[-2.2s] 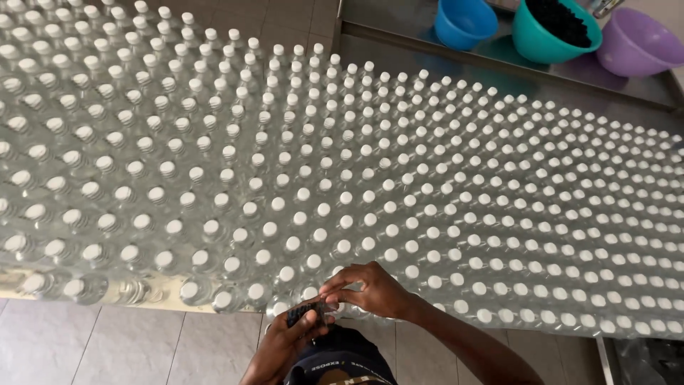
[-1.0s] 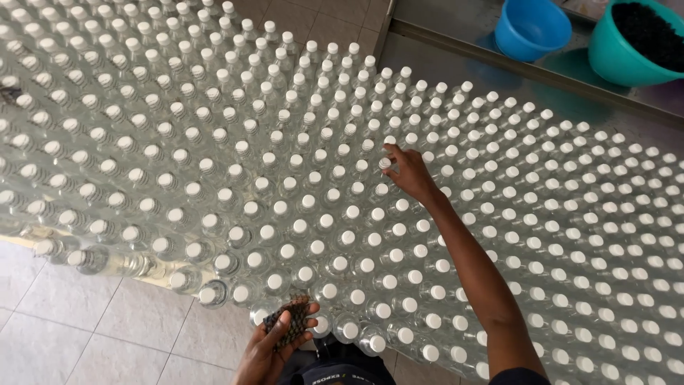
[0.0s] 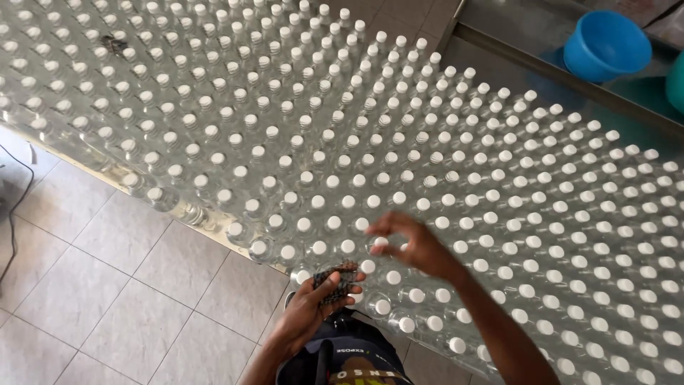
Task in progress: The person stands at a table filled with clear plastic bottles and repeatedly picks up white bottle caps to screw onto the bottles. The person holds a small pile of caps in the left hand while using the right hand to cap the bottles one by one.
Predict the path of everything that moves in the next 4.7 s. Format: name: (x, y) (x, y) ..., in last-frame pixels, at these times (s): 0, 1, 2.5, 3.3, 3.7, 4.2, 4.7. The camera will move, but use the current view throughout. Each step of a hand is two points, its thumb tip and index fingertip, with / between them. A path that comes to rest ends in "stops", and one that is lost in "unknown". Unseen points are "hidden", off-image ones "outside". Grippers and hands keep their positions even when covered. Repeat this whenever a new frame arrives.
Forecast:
bundle of black-printed plastic cap seals: (333, 287) (288, 292) (225, 313) (37, 359) (44, 360) (186, 362) outside
left hand: (338, 274)/(356, 271) (294, 283)/(311, 274) (226, 301)/(249, 289) (28, 348)/(76, 327) (39, 349)/(82, 329) (188, 355)/(223, 346) outside
right hand: (375, 245)/(369, 230) (412, 209)/(406, 197) (408, 208)/(406, 193) (178, 274)/(178, 236) (196, 290)/(195, 266) (219, 355)/(224, 339) outside

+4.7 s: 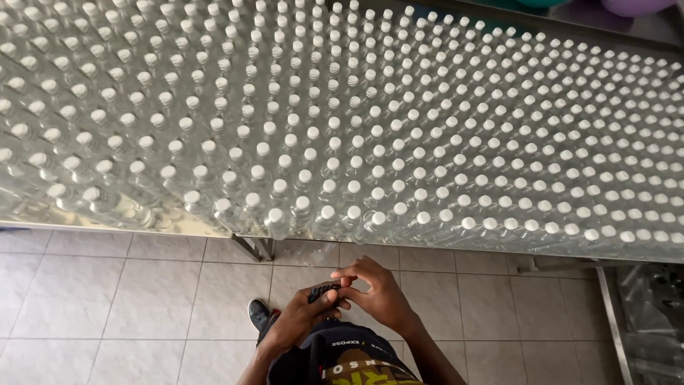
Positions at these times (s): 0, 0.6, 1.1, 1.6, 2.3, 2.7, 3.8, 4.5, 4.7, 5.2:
bundle of black-printed plastic cap seals: (324, 294) (309, 257) (267, 238) (304, 217) (336, 200) (345, 202) (338, 184) (322, 197) stops
left hand: (333, 292)/(348, 289) (315, 247)/(328, 242) (268, 224)/(283, 220) (304, 206)/(316, 201) (334, 189)/(345, 184) (351, 191)/(361, 193) (339, 173)/(356, 177) (321, 182)/(335, 183) (316, 182)/(330, 184) (315, 181)/(329, 182)
right hand: (336, 290)/(333, 277) (357, 214)/(353, 200) (380, 92)/(375, 89) (374, 114)/(380, 109) (372, 135)/(367, 122) (355, 190)/(349, 179) (350, 169)/(341, 165) (377, 113)/(371, 111) (383, 117)/(379, 114) (382, 116)/(377, 113)

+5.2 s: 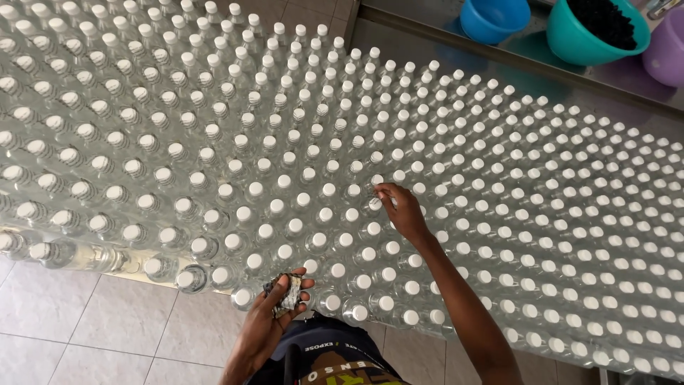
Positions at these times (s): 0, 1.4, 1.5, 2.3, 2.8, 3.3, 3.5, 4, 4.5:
bundle of black-printed plastic cap seals: (284, 294) (296, 286) (294, 287) (274, 300) (253, 307) (246, 310) (245, 310) (252, 307) (266, 305)
clear printed cap seal: hidden hidden hidden (304, 255) (324, 176) (327, 189) (329, 189) (326, 192) hidden
left hand: (284, 277)/(303, 272) (306, 281)/(316, 273) (307, 282)/(316, 279) (281, 292)/(295, 281) (254, 296)/(271, 283) (247, 298)/(263, 284) (246, 299)/(263, 286) (246, 296)/(267, 282) (272, 297)/(291, 281)
right hand: (380, 194)/(376, 188) (309, 291)/(302, 268) (308, 287)/(300, 271) (307, 271)/(302, 253) (329, 178)/(320, 171) (327, 194)/(330, 191) (329, 195)/(333, 194) (325, 207)/(321, 195) (280, 298)/(271, 283)

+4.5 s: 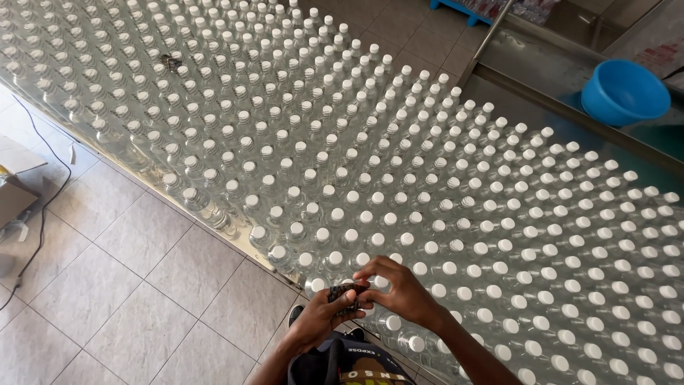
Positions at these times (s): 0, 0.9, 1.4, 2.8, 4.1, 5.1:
bundle of black-printed plastic cap seals: (344, 298) (324, 295) (305, 295) (325, 295) (274, 284) (290, 281)
left hand: (354, 292)/(369, 286) (332, 288)/(345, 282) (309, 287)/(324, 279) (333, 287)/(348, 282) (278, 273)/(297, 266) (294, 273)/(312, 267)
right hand: (359, 296)/(356, 280) (388, 202)/(384, 195) (382, 200)/(379, 193) (342, 285)/(338, 274) (350, 204)/(358, 200) (353, 208)/(353, 190)

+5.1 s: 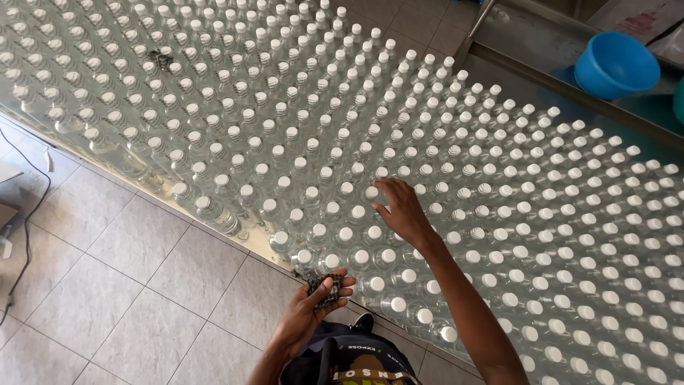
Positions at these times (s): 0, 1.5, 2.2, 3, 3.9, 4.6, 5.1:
bundle of black-printed plastic cap seals: (325, 289) (398, 297) (386, 292) (369, 298) (383, 295) (369, 298) (355, 299)
left hand: (330, 281)/(344, 272) (412, 299)/(422, 298) (394, 288)/(404, 282) (375, 292)/(385, 284) (389, 289)/(399, 281) (377, 290)/(385, 279) (362, 291)/(371, 279)
right hand: (374, 205)/(373, 187) (419, 292)/(419, 284) (430, 264)/(424, 254) (418, 217)/(419, 211) (401, 282)/(399, 263) (398, 216)/(395, 210) (392, 217)/(395, 210)

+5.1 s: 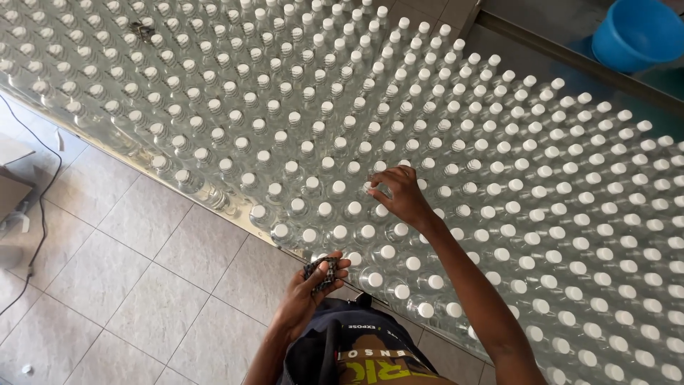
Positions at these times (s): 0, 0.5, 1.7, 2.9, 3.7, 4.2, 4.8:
bundle of black-printed plastic cap seals: (321, 274) (319, 276) (318, 270) (282, 264) (333, 270) (359, 267) (368, 286)
left hand: (325, 266)/(339, 254) (324, 266)/(338, 256) (322, 264)/(338, 257) (286, 256)/(304, 248) (343, 273)/(358, 274) (369, 264)/(380, 257) (375, 277)/(383, 267)
right hand: (369, 193)/(372, 186) (369, 196)/(367, 181) (332, 240)/(328, 234) (337, 192)/(334, 181) (350, 270)/(351, 254) (443, 212)/(442, 201) (439, 224)/(446, 219)

